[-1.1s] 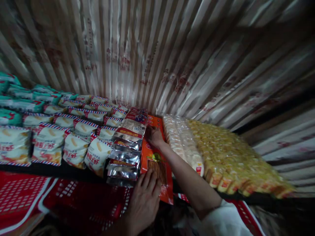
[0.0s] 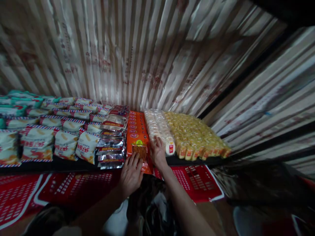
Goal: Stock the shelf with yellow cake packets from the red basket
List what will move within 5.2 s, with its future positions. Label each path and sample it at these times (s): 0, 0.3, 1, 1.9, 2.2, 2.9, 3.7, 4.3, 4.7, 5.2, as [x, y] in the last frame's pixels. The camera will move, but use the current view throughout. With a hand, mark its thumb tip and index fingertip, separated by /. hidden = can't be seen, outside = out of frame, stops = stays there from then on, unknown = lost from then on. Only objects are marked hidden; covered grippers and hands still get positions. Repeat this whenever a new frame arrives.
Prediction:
left hand: [144, 171]/[145, 160] [145, 171]/[144, 160] [94, 168]/[100, 161] [4, 171]/[11, 154] outside/[11, 152] outside outside unknown
right hand: [154, 149]/[151, 141] [152, 148]/[148, 142] [114, 163]/[106, 155] [77, 171]/[76, 160] [54, 194]/[54, 181] outside outside outside outside outside

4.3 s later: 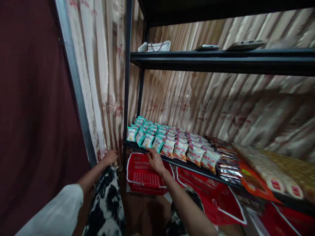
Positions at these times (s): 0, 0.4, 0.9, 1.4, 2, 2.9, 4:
left hand: [116, 155]/[119, 155] [133, 146]/[135, 144] [136, 142]/[137, 137] [135, 139]/[132, 131] [138, 139]/[135, 132] [141, 137]/[139, 130] [142, 139]/[143, 133]
right hand: [150, 154]/[146, 149] [158, 151]/[155, 147] [148, 137]/[147, 135] [143, 132]/[144, 128] [143, 130]/[141, 128] [150, 139]/[150, 133] [150, 140]/[148, 135]

